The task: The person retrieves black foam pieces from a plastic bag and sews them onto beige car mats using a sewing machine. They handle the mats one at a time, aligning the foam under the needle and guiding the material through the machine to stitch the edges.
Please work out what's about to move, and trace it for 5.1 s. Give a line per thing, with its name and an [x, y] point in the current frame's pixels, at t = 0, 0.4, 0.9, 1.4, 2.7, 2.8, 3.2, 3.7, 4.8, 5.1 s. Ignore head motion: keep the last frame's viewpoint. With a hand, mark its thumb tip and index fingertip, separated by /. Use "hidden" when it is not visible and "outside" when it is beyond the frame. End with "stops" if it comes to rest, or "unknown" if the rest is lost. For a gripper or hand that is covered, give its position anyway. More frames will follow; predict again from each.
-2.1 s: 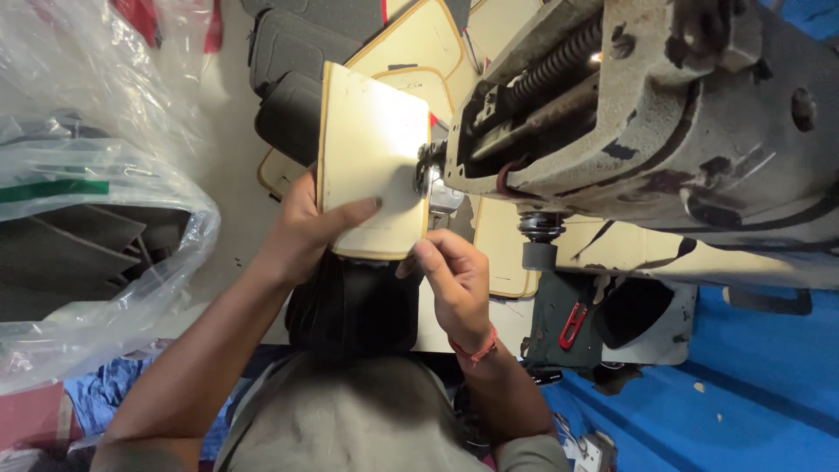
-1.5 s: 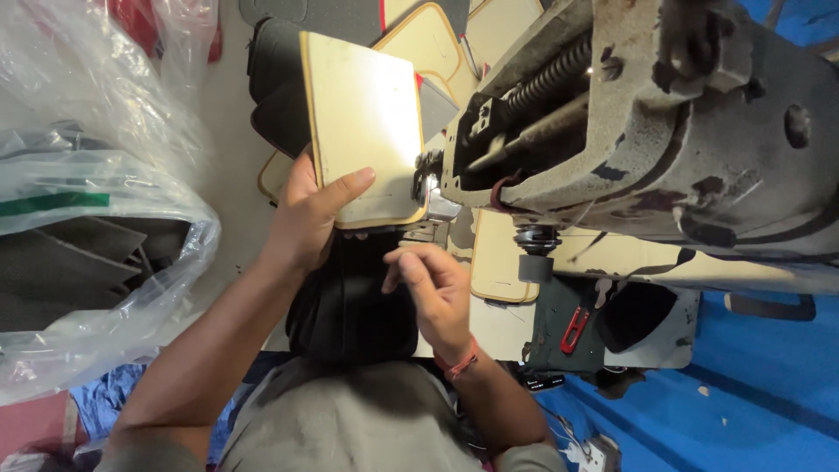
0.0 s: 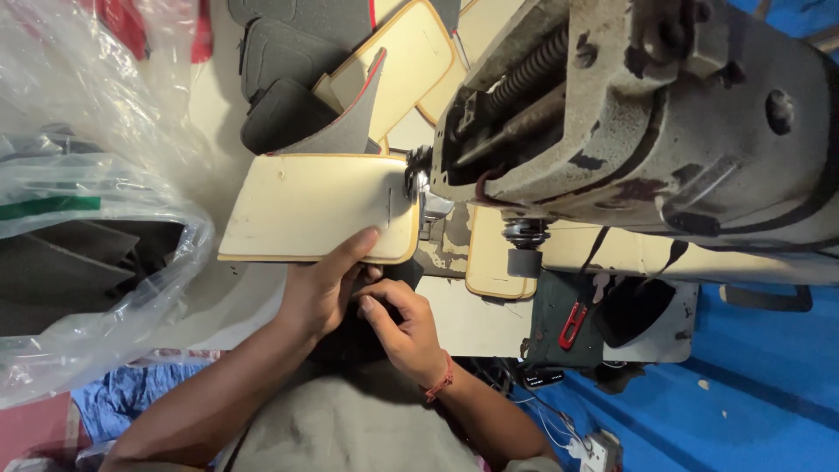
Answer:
beige panel with tan edging and dark backing: [325, 207] [328, 188] [331, 185] [340, 214] [357, 241] [361, 241] [366, 238] [364, 209] [364, 125] [357, 99]
left hand: [367, 236]/[361, 221] [368, 212]/[363, 204] [369, 195]/[372, 195] [351, 229]/[390, 228] [342, 232]/[326, 197] [344, 233]/[327, 200] [352, 250]/[325, 205] [354, 240]/[308, 169] [365, 162]/[313, 78] [362, 141]/[305, 54]
right hand: [366, 302]/[359, 300] [366, 300]/[361, 299] [369, 303]/[365, 299] [369, 311]/[363, 288] [380, 323]/[366, 320] [387, 322]/[371, 320] [413, 319]/[392, 317] [411, 302]/[390, 306] [640, 300]/[647, 284] [703, 281]/[743, 279]

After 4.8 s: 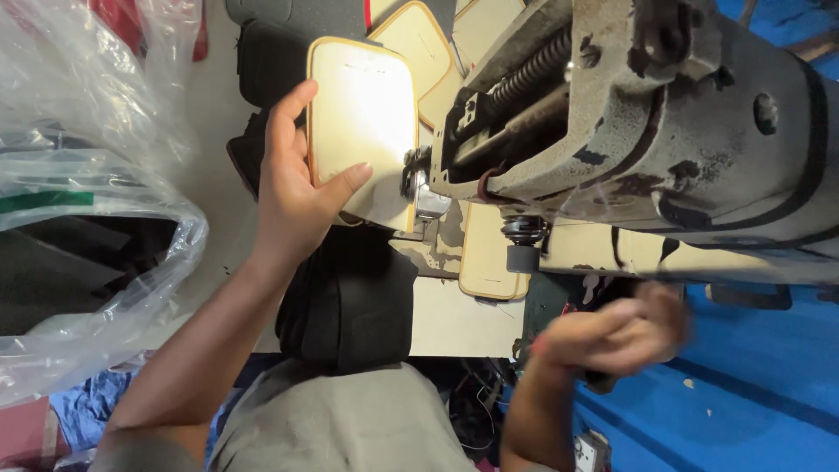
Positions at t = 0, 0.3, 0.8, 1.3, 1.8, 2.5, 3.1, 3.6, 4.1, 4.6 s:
beige panel with tan edging and dark backing: [363, 131] [359, 107] [370, 111] [337, 163] stops
beige panel with tan edging: [488, 254] [488, 254] [488, 254] [488, 254] [488, 254] [467, 255] [368, 319] [345, 312] [342, 306] [332, 289]
black foam piece: [357, 299] [357, 299] [357, 299] [357, 299] [347, 296] [353, 321] [411, 280] [392, 284] hidden hidden
dark sewing machine lever: [749, 296] [748, 299] [751, 293] [731, 296] stops
left hand: [364, 167]/[314, 85] [361, 146]/[308, 62] [366, 137]/[321, 62] [354, 290]/[330, 249] [353, 320]/[372, 278] [364, 292]/[372, 256] [350, 281]/[367, 259] [329, 273]/[347, 247] [335, 272]/[340, 243] [335, 258]/[332, 235]
right hand: [627, 300]/[633, 285] [685, 283]/[721, 280] [692, 282]/[705, 276] [458, 274]/[501, 254] [458, 272]/[515, 246] [486, 286]/[516, 263] [429, 342]/[434, 314] [410, 339]/[414, 314] [405, 340]/[414, 316] [402, 301]/[393, 300]

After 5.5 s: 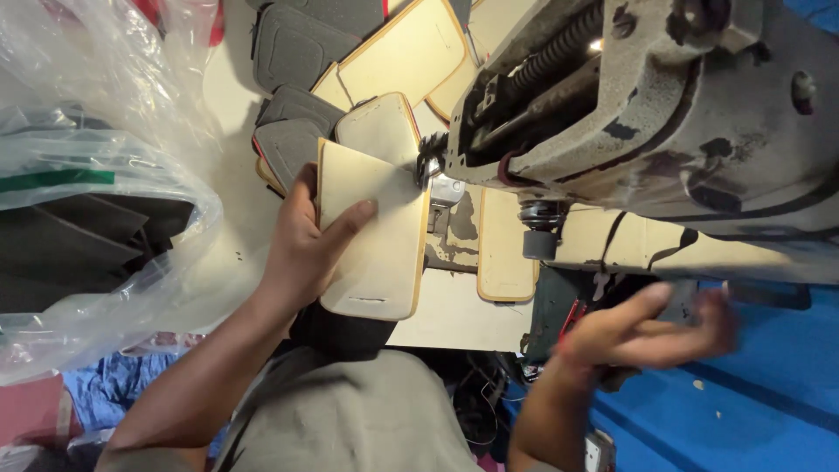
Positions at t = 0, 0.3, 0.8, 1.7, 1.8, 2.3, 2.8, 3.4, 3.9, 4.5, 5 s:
beige panel with tan edging: [374, 233] [374, 224] [374, 220] [374, 210] [375, 210] [377, 176] [381, 139] [370, 104] [339, 110] [319, 165] [331, 190]
left hand: [367, 206]/[353, 170] [367, 198]/[352, 154] [367, 192]/[352, 145] [363, 241]/[358, 194] [364, 249]/[357, 193] [375, 232]/[367, 180] [375, 196]/[366, 143] [378, 163]/[361, 114] [370, 163]/[346, 126] [365, 220]/[358, 190] [381, 225]/[375, 201]
right hand: [664, 290]/[717, 288] [685, 278]/[730, 280] [601, 286]/[624, 267] [414, 289]/[396, 288] [416, 287]/[397, 287] [422, 260]/[402, 263] [425, 231]/[409, 241] [398, 269]/[387, 264] [396, 284]/[386, 283] [390, 291]/[382, 291] [387, 292]/[380, 290]

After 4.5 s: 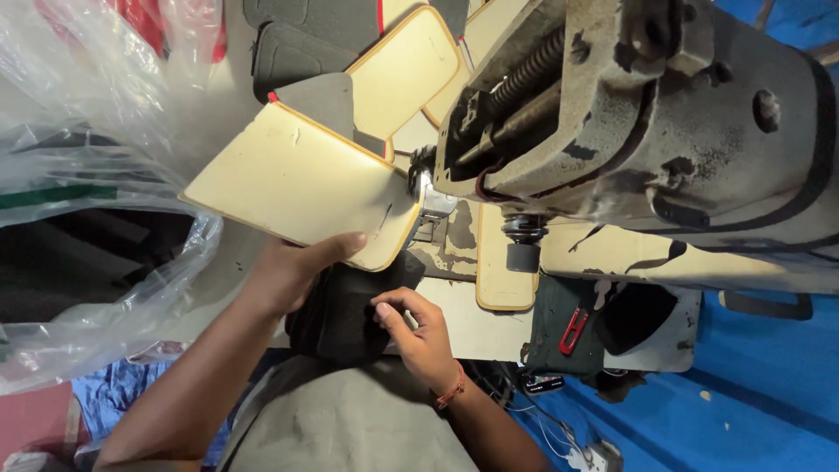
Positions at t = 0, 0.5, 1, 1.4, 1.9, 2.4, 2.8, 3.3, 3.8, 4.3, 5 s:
beige panel with tan edging: [308, 184] [320, 209] [322, 201] [322, 180] [323, 169] [326, 208] [350, 230] [362, 234] [363, 241] [371, 243] [368, 213]
left hand: [353, 238]/[347, 208] [369, 243]/[363, 218] [369, 228]/[365, 206] [372, 204]/[369, 186] [376, 185]/[377, 178] [362, 220]/[391, 215] [371, 248]/[416, 256] [360, 219]/[318, 157] [353, 222]/[337, 165] [368, 239]/[354, 190] [363, 256]/[323, 184]
right hand: [381, 307]/[374, 307] [378, 308]/[372, 306] [378, 309]/[372, 307] [379, 307]/[372, 305] [379, 306]/[373, 302] [367, 332]/[364, 300] [371, 344]/[376, 291] [381, 321]/[377, 308] [385, 327]/[369, 316] [415, 321]/[388, 326] [414, 297]/[396, 301]

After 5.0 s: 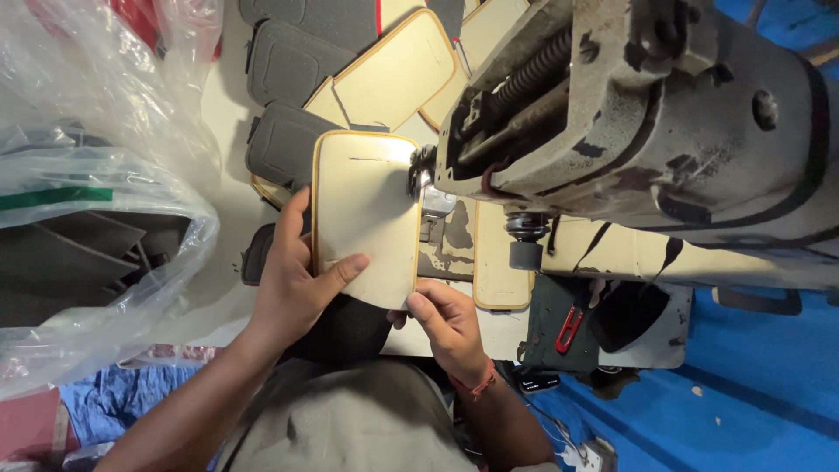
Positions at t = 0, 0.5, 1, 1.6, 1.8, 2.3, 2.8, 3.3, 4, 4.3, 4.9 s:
beige panel with tan edging: [367, 216] [368, 189] [367, 160] [368, 114] [363, 100] [321, 115] [371, 307] [353, 316] [354, 317] [374, 316] [293, 224]
dark sewing machine lever: [756, 300] [756, 300] [756, 300] [758, 306] [744, 307] [763, 315] [751, 312] [746, 318] hidden hidden [751, 304]
left hand: [362, 259]/[321, 188] [365, 224]/[335, 161] [367, 197]/[335, 134] [367, 149]/[330, 84] [365, 141]/[334, 86] [323, 159]/[295, 118] [362, 325]/[369, 326] [354, 329]/[350, 330] [370, 326]/[369, 331] [384, 324]/[390, 324] [324, 153]/[292, 112]
right hand: [413, 300]/[394, 303] [414, 273]/[397, 280] [420, 244]/[405, 252] [701, 293]/[727, 291] [664, 290]/[702, 287] [693, 296]/[718, 293] [675, 290]/[709, 289] [670, 296]/[711, 295] [660, 297]/[706, 293] [661, 294]/[709, 291] [495, 270]/[528, 249]

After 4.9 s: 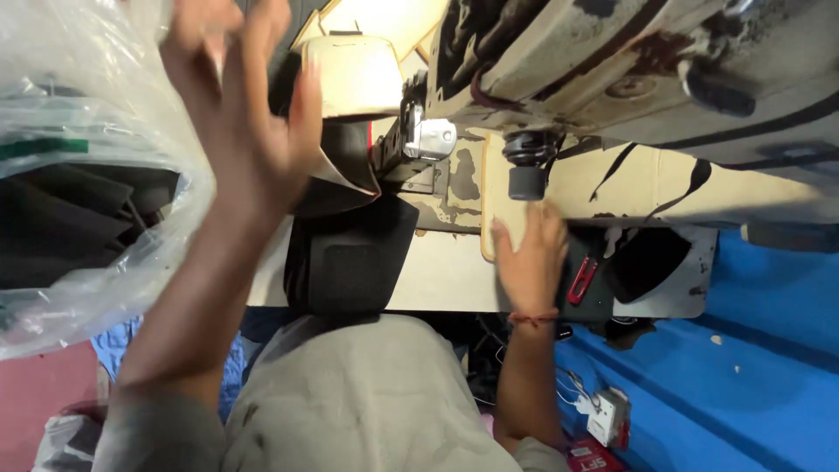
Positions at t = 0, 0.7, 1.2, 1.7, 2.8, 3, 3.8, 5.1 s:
beige panel with tan edging and red face: [503, 203] [503, 203] [502, 220] [454, 247] [398, 433] [348, 394] [342, 272] [323, 216]
black foam piece: [357, 256] [357, 256] [357, 256] [357, 256] [349, 259] [347, 240] hidden hidden
left hand: [313, 81]/[272, 22] [305, 130]/[303, 86] [301, 173]/[277, 136] [328, 261]/[285, 213] [322, 277]/[332, 234] [319, 258]/[324, 213] [339, 267]/[353, 241] [322, 201]/[334, 179]
right hand: [503, 221]/[538, 198] [476, 235]/[519, 201] [484, 245]/[537, 205] [478, 250]/[493, 217] [521, 458]/[525, 439] [434, 408]/[457, 388] [403, 271]/[410, 270] [399, 256]/[393, 257]

